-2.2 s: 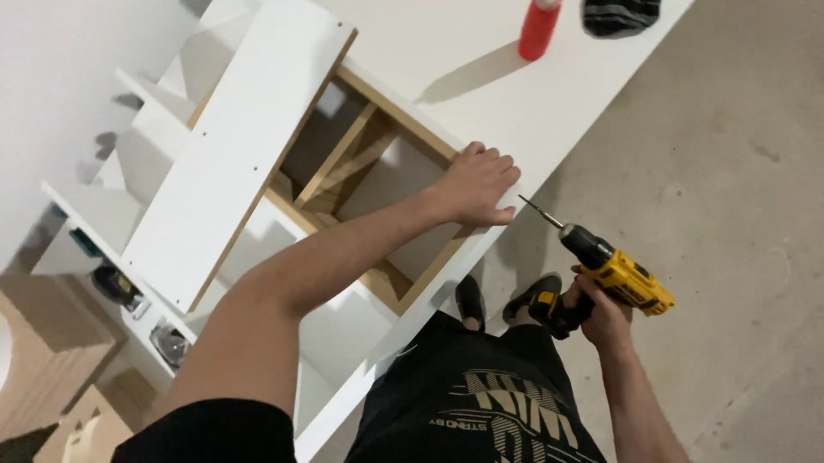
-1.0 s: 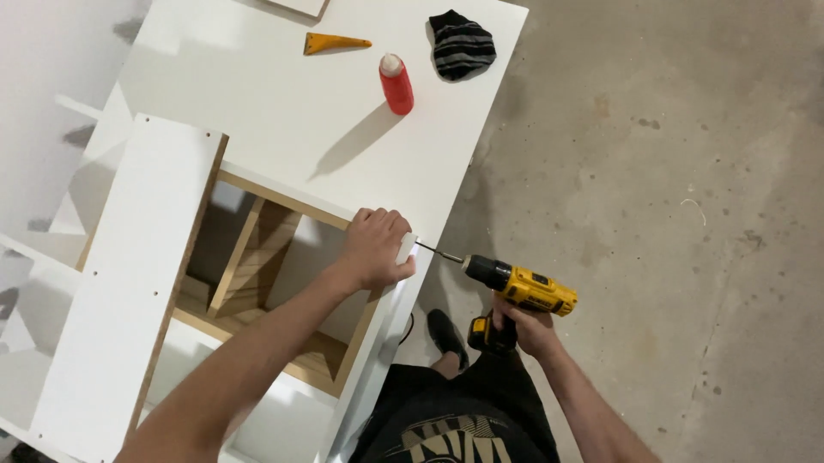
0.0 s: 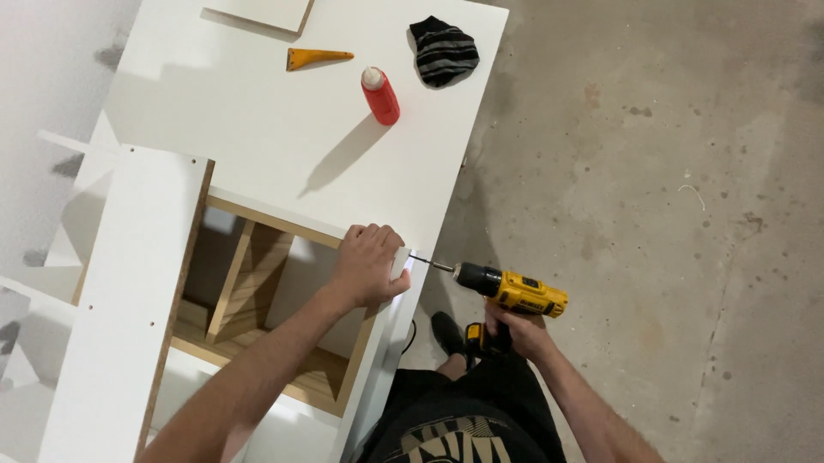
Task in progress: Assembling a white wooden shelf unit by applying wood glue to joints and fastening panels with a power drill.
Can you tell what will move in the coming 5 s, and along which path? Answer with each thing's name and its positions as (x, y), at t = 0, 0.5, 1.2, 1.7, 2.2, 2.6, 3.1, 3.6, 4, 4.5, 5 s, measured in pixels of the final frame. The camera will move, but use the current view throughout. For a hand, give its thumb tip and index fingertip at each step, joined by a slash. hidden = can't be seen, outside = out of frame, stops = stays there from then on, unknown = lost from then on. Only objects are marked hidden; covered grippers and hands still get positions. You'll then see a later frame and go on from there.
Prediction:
yellow and black cordless drill: (514, 291) (509, 291) (506, 288) (502, 287) (500, 284) (500, 285) (498, 283) stops
left hand: (404, 273)/(396, 249) (405, 273)/(396, 249) (404, 274)/(398, 250) (405, 272)/(397, 249) (405, 269)/(399, 249) (398, 245)/(406, 247) (403, 250)/(401, 244) (407, 270)/(393, 246) stops
right hand: (483, 304)/(498, 334) (478, 302)/(493, 332) (475, 301)/(490, 329) (472, 302)/(486, 327) (470, 300)/(484, 327) (469, 298)/(485, 324) (468, 298)/(484, 325) (466, 299)/(480, 323) (465, 297)/(480, 319) (461, 296)/(476, 315) (459, 291)/(477, 310)

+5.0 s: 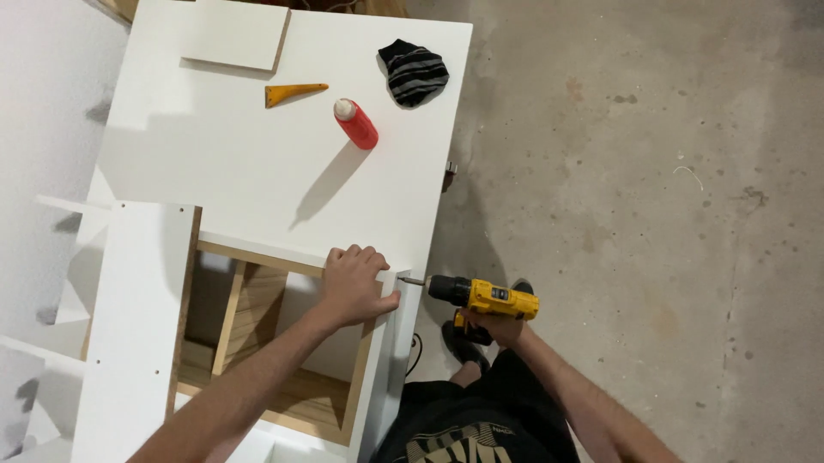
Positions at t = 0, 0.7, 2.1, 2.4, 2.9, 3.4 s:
yellow and black cordless drill: (485, 297) (479, 303) (552, 305) (542, 275) (535, 314) outside
left hand: (398, 293)/(383, 271) (398, 293)/(383, 271) (441, 340)/(435, 345) (508, 343)/(496, 351) (586, 431)/(506, 388) outside
right hand: (454, 308)/(474, 325) (476, 307)/(473, 287) (528, 321)/(532, 309) (535, 302)/(533, 293) (546, 349)/(522, 338) outside

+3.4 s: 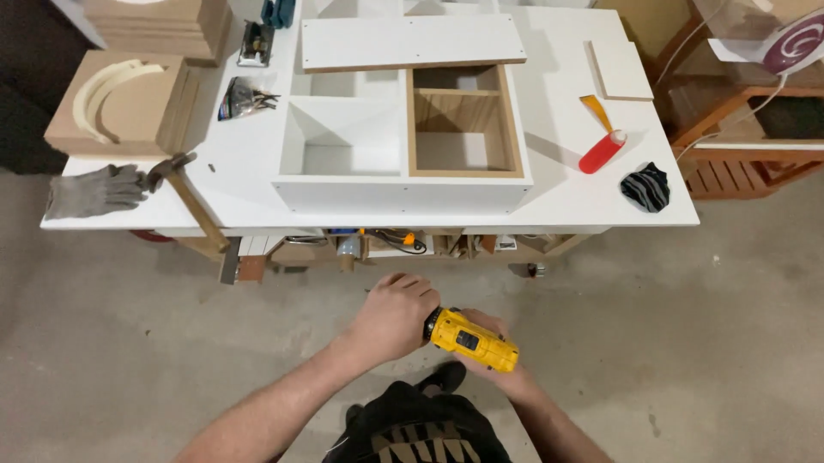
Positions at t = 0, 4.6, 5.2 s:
yellow and black cordless drill: (458, 334) (246, 292) (238, 334)
left hand: (423, 320)/(428, 312) (275, 100)/(277, 99) (240, 98)/(244, 95)
right hand: (442, 341)/(452, 328) (227, 280)/(252, 283) (224, 322)/(239, 327)

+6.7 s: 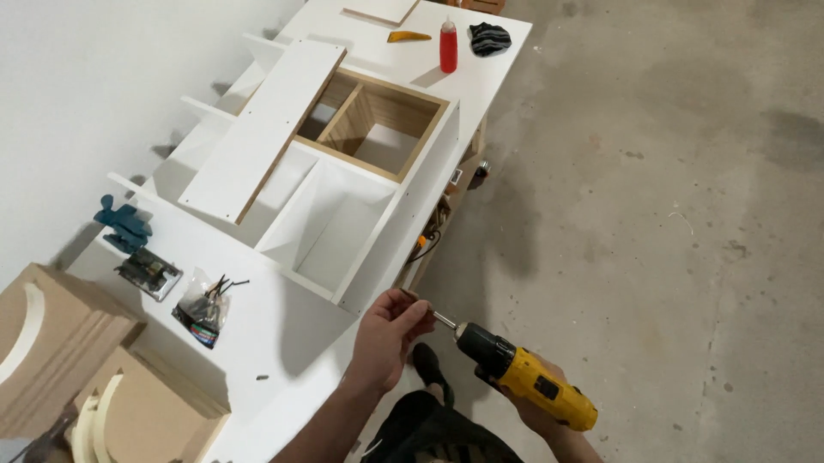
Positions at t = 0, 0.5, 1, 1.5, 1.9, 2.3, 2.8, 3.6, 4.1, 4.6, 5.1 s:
yellow and black cordless drill: (525, 376) (526, 277) (529, 232) (506, 266) (510, 200) (489, 93) (470, 80) stops
black screw: (417, 301) (434, 214) (444, 183) (429, 213) (468, 131) (445, 51) (424, 53) stops
left hand: (423, 304)/(420, 301) (399, 206)/(407, 200) (393, 200)/(405, 178) (397, 195)/(405, 178) (398, 197)/(404, 184) (392, 200)/(398, 181) (388, 215)/(397, 202) (431, 193)/(406, 193) (429, 183)/(412, 192) (397, 204)/(402, 185) (403, 204)/(406, 183)
right hand: (494, 377)/(508, 374) (492, 281)/(498, 283) (502, 245)/(504, 250) (479, 278)/(482, 284) (491, 204)/(491, 215) (477, 103)/(487, 104) (459, 93)/(468, 92) (440, 178)/(431, 143) (440, 173)/(438, 146) stops

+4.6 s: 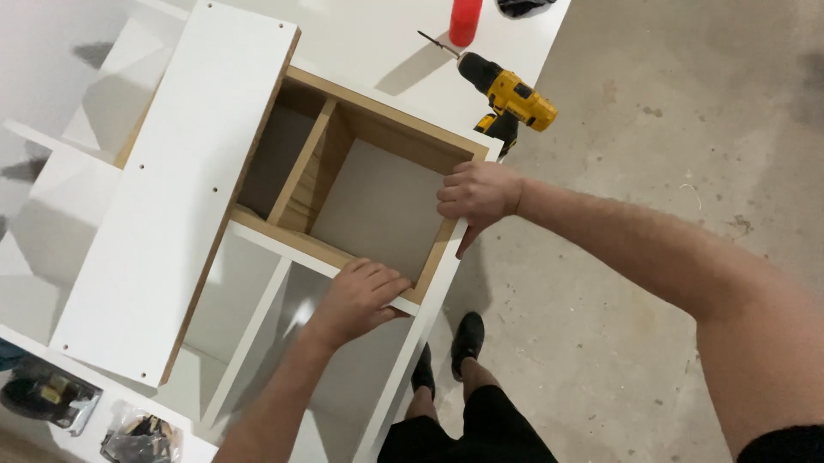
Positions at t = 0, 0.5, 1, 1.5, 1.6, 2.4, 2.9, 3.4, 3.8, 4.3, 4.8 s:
yellow and black cordless drill: (509, 94) (509, 94) (509, 94) (509, 94) (509, 94) (558, 138) (546, 378) (538, 373) (541, 370) (535, 366) (535, 365)
black screw: (429, 39) (429, 39) (429, 39) (429, 39) (429, 39) (469, 58) (448, 319) (443, 321) (447, 320) (443, 318) (442, 317)
left hand: (402, 308)/(409, 284) (412, 313)/(416, 287) (410, 305)/(422, 300) (413, 301)/(425, 298) (412, 302)/(425, 296) (413, 296)/(431, 293) (409, 313)/(424, 301) (408, 310)/(426, 304) stops
right hand: (461, 258)/(457, 211) (455, 259)/(453, 213) (452, 268)/(448, 222) (448, 283)/(447, 235) (454, 286)/(430, 228) (527, 154)/(540, 145) (505, 380)/(513, 403) (497, 371)/(510, 399) (499, 369)/(509, 401) (497, 369)/(508, 400) (498, 376)/(507, 387)

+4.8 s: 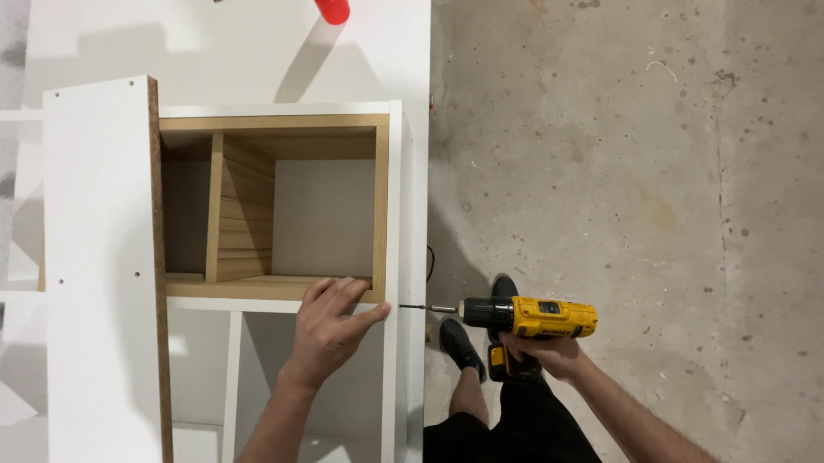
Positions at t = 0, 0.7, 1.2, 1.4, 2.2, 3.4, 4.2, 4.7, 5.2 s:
yellow and black cordless drill: (529, 316) (526, 311) (524, 310) (519, 307) (516, 305) (512, 303) (514, 305) (514, 300) (514, 297)
left hand: (364, 300)/(387, 307) (370, 302)/(390, 306) (375, 304)/(392, 303) (376, 304)/(390, 305) (381, 307)/(394, 305) (388, 304)/(375, 280) (386, 305)/(379, 284) (386, 300)/(399, 300) (389, 303)/(399, 299)
right hand: (503, 340)/(517, 348) (500, 336)/(516, 345) (497, 335)/(511, 343) (495, 334)/(509, 342) (489, 326)/(512, 349) (484, 322)/(511, 345) (490, 324)/(505, 343) (483, 323)/(495, 334) (486, 323)/(506, 341)

